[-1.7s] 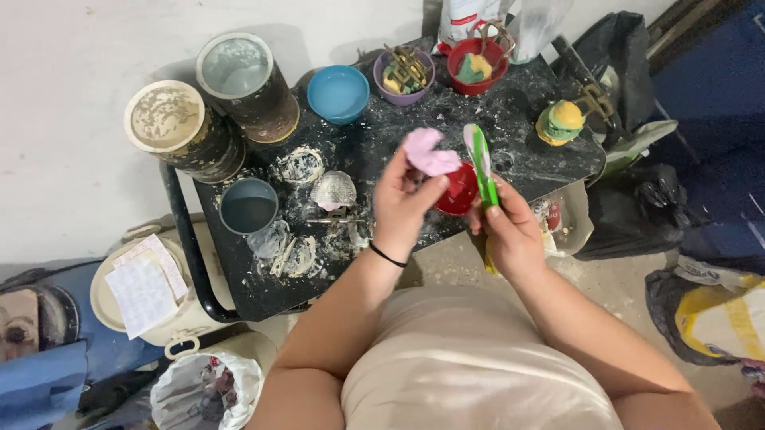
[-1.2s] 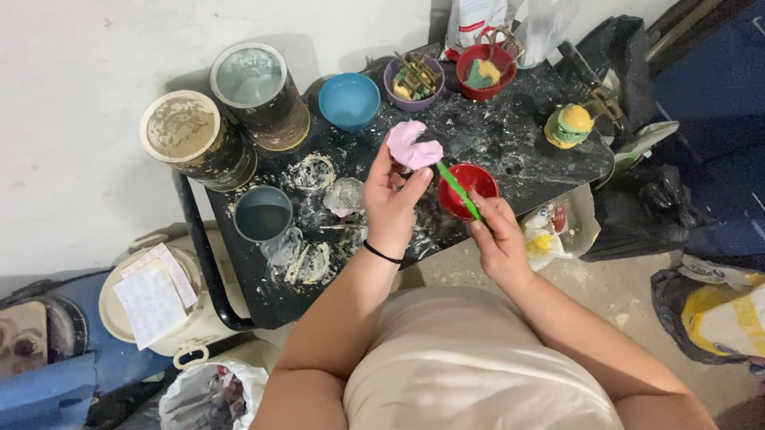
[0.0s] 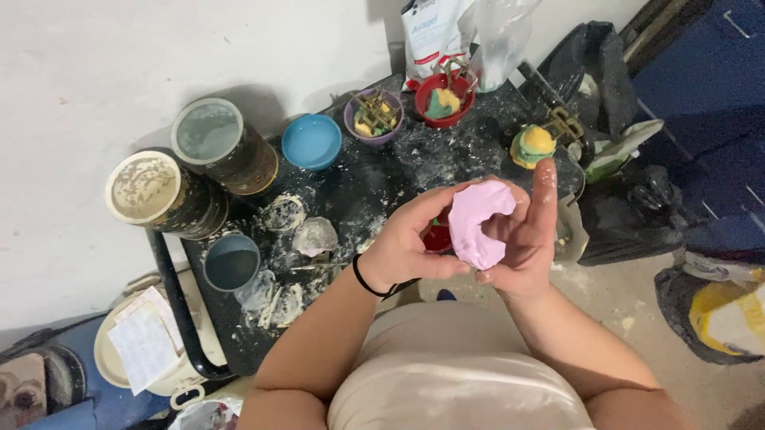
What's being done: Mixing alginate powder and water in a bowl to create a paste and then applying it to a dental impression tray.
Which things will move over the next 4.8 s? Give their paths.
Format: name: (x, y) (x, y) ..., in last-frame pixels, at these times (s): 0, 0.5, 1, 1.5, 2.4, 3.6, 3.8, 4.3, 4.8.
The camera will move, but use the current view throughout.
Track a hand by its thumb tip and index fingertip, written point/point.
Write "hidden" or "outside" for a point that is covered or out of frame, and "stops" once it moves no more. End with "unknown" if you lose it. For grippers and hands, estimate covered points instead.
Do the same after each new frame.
metal impression tray with pink alginate: (477, 221) (502, 185) (537, 165) (570, 172) (556, 172) (487, 107) (467, 129) (450, 160) (439, 174)
metal articulator with yellow-green dental cast: (446, 97) (446, 97) (446, 97) (448, 98) (447, 70) (439, 137) (431, 148) (412, 168) (406, 179)
left hand: (473, 272)/(465, 185) (495, 230)/(489, 158) (466, 196)/(449, 141) (444, 72)/(473, 57) (447, 42)/(432, 41) (404, 123)/(403, 116) (402, 139)/(393, 114) (388, 164)/(378, 132) (387, 178)/(377, 144)
right hand: (469, 276)/(551, 164) (494, 238)/(566, 130) (548, 198)/(580, 130) (594, 197)/(592, 136) (577, 195)/(580, 136) (490, 159)/(480, 62) (477, 179)/(451, 87) (459, 206)/(438, 122) (447, 218)/(428, 146)

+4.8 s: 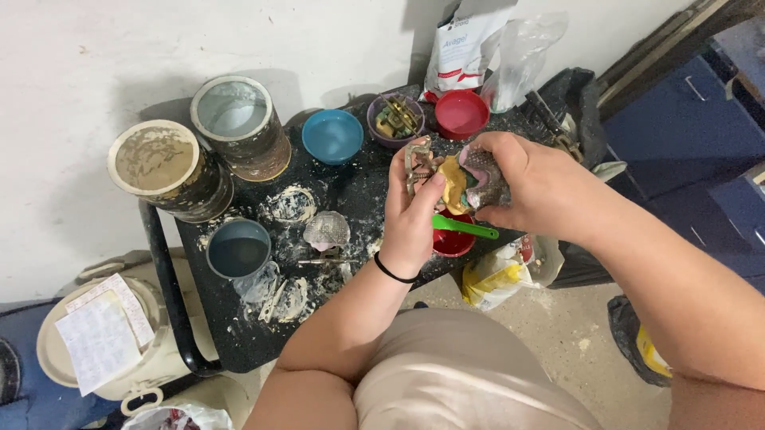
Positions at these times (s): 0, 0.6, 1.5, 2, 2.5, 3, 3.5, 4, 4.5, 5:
metal impression tray with pink alginate: (484, 178) (484, 182) (476, 216) (457, 194) (459, 196) (470, 190) (486, 192) (542, 179) (536, 169) (530, 176)
metal articulator with yellow-green dental cast: (445, 180) (449, 186) (463, 193) (460, 205) (464, 206) (468, 199) (477, 202) (513, 199) (511, 192) (509, 205)
left hand: (438, 175)/(426, 142) (439, 175)/(425, 148) (412, 160)/(456, 151) (423, 154)/(470, 162) (428, 152)/(473, 160) (416, 156)/(454, 158) (425, 158)/(452, 158) (494, 202)/(450, 174) (518, 214)/(457, 184) (518, 253)/(477, 210)
right hand: (485, 221)/(478, 150) (491, 219)/(488, 152) (487, 250)/(568, 197) (520, 268)/(586, 199) (506, 287)/(575, 217) (494, 278)/(586, 208) (561, 241)/(616, 173) (552, 263)/(621, 203) (499, 276)/(598, 221) (571, 274)/(624, 175)

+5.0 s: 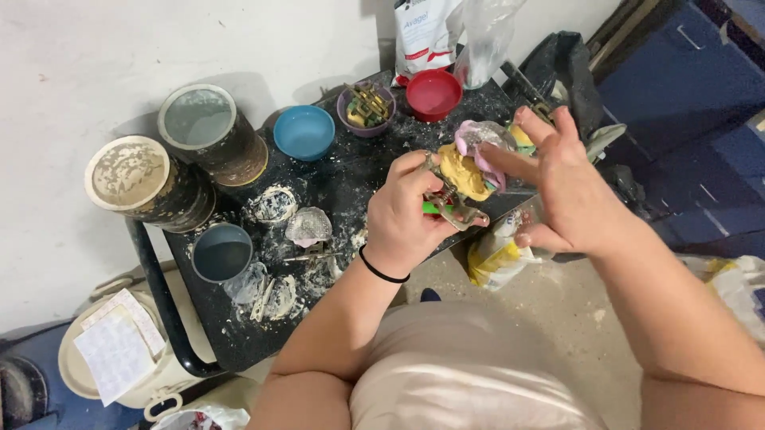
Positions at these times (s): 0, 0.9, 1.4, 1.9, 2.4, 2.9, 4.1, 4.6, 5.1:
metal impression tray with pink alginate: (484, 148) (476, 140) (472, 135) (466, 137) (458, 141) (468, 154) (353, 177) (348, 183) (348, 183)
metal articulator with yellow-green dental cast: (458, 180) (450, 172) (448, 167) (441, 168) (435, 168) (443, 177) (337, 181) (330, 186) (329, 186)
left hand: (481, 227)/(436, 189) (473, 214)/(421, 165) (447, 191)/(430, 173) (450, 187)/(418, 174) (447, 186)/(409, 173) (443, 207)/(422, 172) (340, 194)/(316, 173) (312, 207)/(310, 182) (441, 241)/(450, 179)
right hand: (523, 243)/(552, 135) (534, 217)/(499, 142) (466, 239)/(482, 135) (482, 234)/(536, 153) (467, 255)/(488, 172) (554, 206)/(577, 144) (492, 211)/(465, 199) (480, 216)/(461, 226) (447, 273)/(460, 262)

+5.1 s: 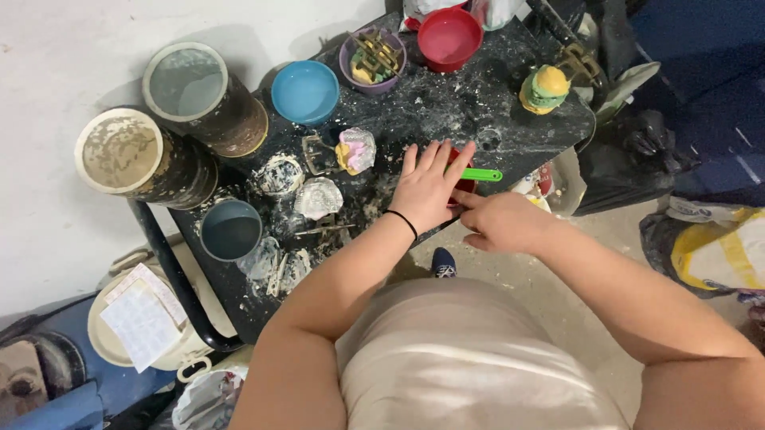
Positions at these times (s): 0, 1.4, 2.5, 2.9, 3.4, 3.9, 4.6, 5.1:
green plastic spatula: (476, 174) (476, 174) (463, 174) (460, 190) (506, 219) (473, 186) (503, 168) (485, 160)
red rubber mixing bowl: (455, 182) (455, 186) (442, 180) (458, 178) (460, 177) (459, 178) (446, 178) (441, 166)
left hand: (459, 210)/(470, 142) (464, 206)/(466, 142) (410, 197)/(383, 142) (462, 205)/(466, 138) (465, 201)/(464, 140) (469, 198)/(466, 133) (441, 216)/(414, 143) (410, 162)/(413, 142)
right hand: (465, 243)/(479, 231) (466, 249)/(483, 241) (485, 194)/(490, 193) (486, 214)/(468, 189) (551, 249)/(527, 225) (486, 193)/(488, 204) (511, 199)/(510, 196) (482, 181)/(480, 177)

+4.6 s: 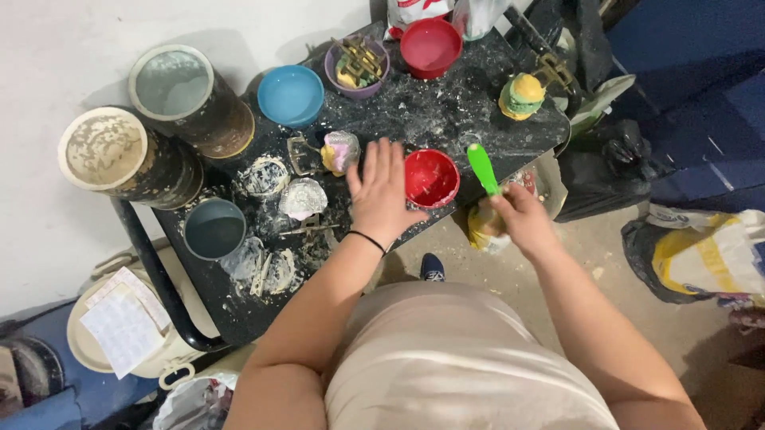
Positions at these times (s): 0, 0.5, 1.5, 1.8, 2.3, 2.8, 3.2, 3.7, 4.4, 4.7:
green plastic spatula: (484, 171) (466, 161) (444, 177) (434, 182) (500, 189) (596, 182) (601, 192) (669, 100) (642, 113) (649, 134)
red rubber mixing bowl: (429, 179) (423, 166) (421, 185) (428, 195) (498, 198) (599, 175) (616, 164) (638, 127) (653, 70) (621, 90)
left hand: (425, 216)/(398, 145) (393, 162)/(397, 144) (424, 176)/(428, 147) (404, 193)/(434, 150) (487, 167)/(509, 157) (600, 154)/(601, 132) (622, 143)/(616, 122) (654, 117)/(651, 91) (643, 43)/(650, 35) (611, 49)/(608, 60)
right hand: (492, 200)/(492, 197) (464, 182)/(462, 178) (491, 191)/(480, 182) (470, 224)/(460, 198) (538, 219)/(524, 200) (639, 208)/(626, 193) (647, 218)/(638, 211) (707, 108)/(697, 86) (652, 148)/(647, 132) (683, 156)/(673, 129)

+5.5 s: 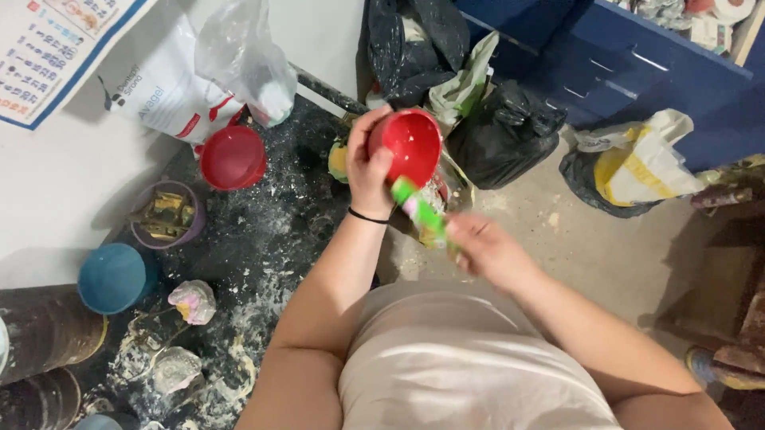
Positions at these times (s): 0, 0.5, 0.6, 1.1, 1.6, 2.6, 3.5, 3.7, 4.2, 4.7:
green plastic spatula: (421, 208) (469, 148) (477, 138) (438, 195) (456, 177) (451, 197) (424, 226) (491, 170) (473, 160) (356, 233)
red rubber mixing bowl: (405, 147) (377, 172) (378, 172) (389, 176) (413, 218) (421, 193) (396, 171) (382, 182) (384, 225) (325, 288)
left hand: (392, 153)/(385, 112) (341, 158)/(351, 138) (338, 159)/(352, 140) (356, 155)/(367, 141) (396, 179)/(419, 175) (405, 168)/(419, 157) (383, 172)/(364, 134) (346, 174)/(354, 154) (356, 221)/(356, 204) (308, 310)/(302, 289)
right hand: (449, 227)/(441, 235) (491, 168)/(492, 159) (498, 159)/(499, 151) (460, 208)/(454, 196) (478, 174)/(470, 171) (482, 193)/(464, 192) (453, 251)/(436, 241) (511, 199)/(503, 188) (493, 182)/(493, 180) (363, 258)/(358, 253)

